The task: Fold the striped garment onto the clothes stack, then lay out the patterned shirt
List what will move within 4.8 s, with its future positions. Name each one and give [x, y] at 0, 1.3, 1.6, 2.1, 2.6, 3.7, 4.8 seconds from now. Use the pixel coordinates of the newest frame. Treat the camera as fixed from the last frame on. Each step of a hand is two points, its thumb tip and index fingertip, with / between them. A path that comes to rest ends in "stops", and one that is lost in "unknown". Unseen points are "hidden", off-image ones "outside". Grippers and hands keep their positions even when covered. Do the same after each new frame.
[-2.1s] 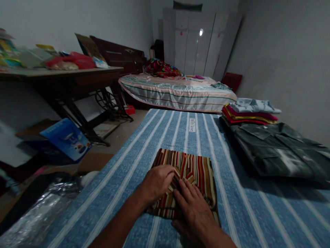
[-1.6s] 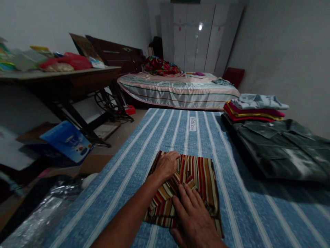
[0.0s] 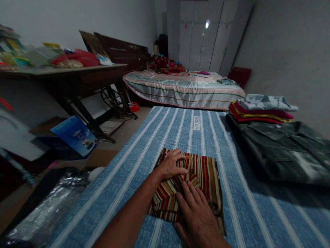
left hand: [186, 174]/[186, 161] [182, 176]/[183, 171] [182, 176]/[183, 172] [182, 178]/[184, 166] [182, 180]/[187, 162] [182, 181]/[189, 181] [182, 181]/[191, 172]

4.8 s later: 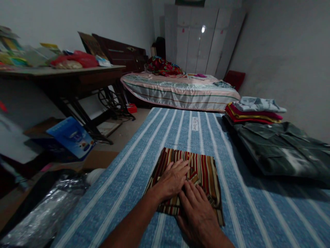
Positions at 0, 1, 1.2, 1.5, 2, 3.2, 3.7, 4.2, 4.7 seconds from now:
red, brown and cream striped shirt: [188, 179] [187, 180] [187, 181] [186, 180] [185, 178] [168, 186] [162, 202] [163, 205] [165, 208]
left hand: [182, 178]/[191, 170] [176, 189]/[183, 182] [169, 206]/[174, 198] [165, 223]/[168, 216] [181, 196]/[184, 190] [150, 158]/[158, 149] [158, 161]/[159, 160] [159, 184]/[162, 169] [170, 198]/[171, 181]
right hand: [180, 213]/[177, 189] [180, 206]/[177, 189] [181, 204]/[176, 191] [186, 203]/[177, 191] [187, 208]/[178, 196] [201, 174]/[205, 183] [194, 235]/[199, 247] [178, 202]/[176, 188] [180, 204]/[178, 190]

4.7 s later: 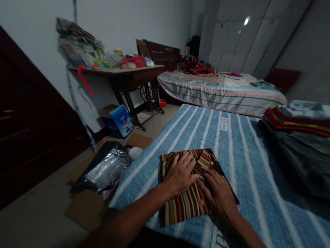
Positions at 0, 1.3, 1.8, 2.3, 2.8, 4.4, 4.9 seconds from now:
red, brown and cream striped shirt: [192, 183] [193, 181] [195, 177] [195, 175] [194, 175] [205, 155] [211, 150]
left hand: [199, 175]/[200, 163] [194, 176]/[194, 162] [196, 173]/[195, 160] [187, 163]/[185, 152] [181, 159]/[180, 150] unknown
right hand: [204, 185]/[203, 175] [204, 185]/[202, 174] [204, 183]/[202, 172] [203, 183]/[202, 172] [204, 183]/[202, 171] [215, 165]/[217, 165] [215, 162]/[215, 158]

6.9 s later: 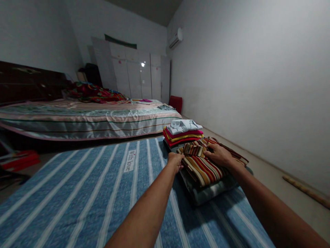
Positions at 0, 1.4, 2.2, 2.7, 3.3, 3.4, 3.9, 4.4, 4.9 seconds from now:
red, brown and cream striped shirt: [209, 159] [216, 161] stops
left hand: [185, 155]/[184, 156] outside outside outside outside outside outside outside outside
right hand: [204, 151]/[207, 151] outside outside outside outside outside outside outside [187, 237]/[184, 246]

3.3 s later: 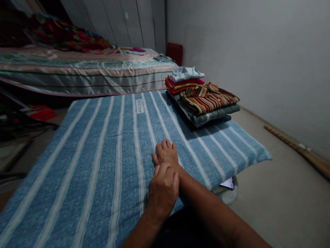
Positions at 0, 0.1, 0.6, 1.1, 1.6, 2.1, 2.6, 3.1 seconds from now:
red, brown and cream striped shirt: [209, 98] [209, 98] [209, 98] [209, 98] [209, 98] [209, 98] [206, 99] [181, 49]
left hand: [175, 171]/[176, 172] [174, 170]/[174, 168] [170, 169]/[171, 165] [162, 165]/[165, 167] [161, 148]/[164, 151] [187, 85]/[187, 86] [194, 89]/[191, 89] [138, 21]/[137, 17]
right hand: [154, 154]/[158, 148] [154, 154]/[158, 148] [152, 154]/[156, 149] [155, 158]/[154, 151] [183, 139]/[181, 144] [191, 133]/[190, 142] [188, 134]/[187, 142] [188, 135]/[188, 143]

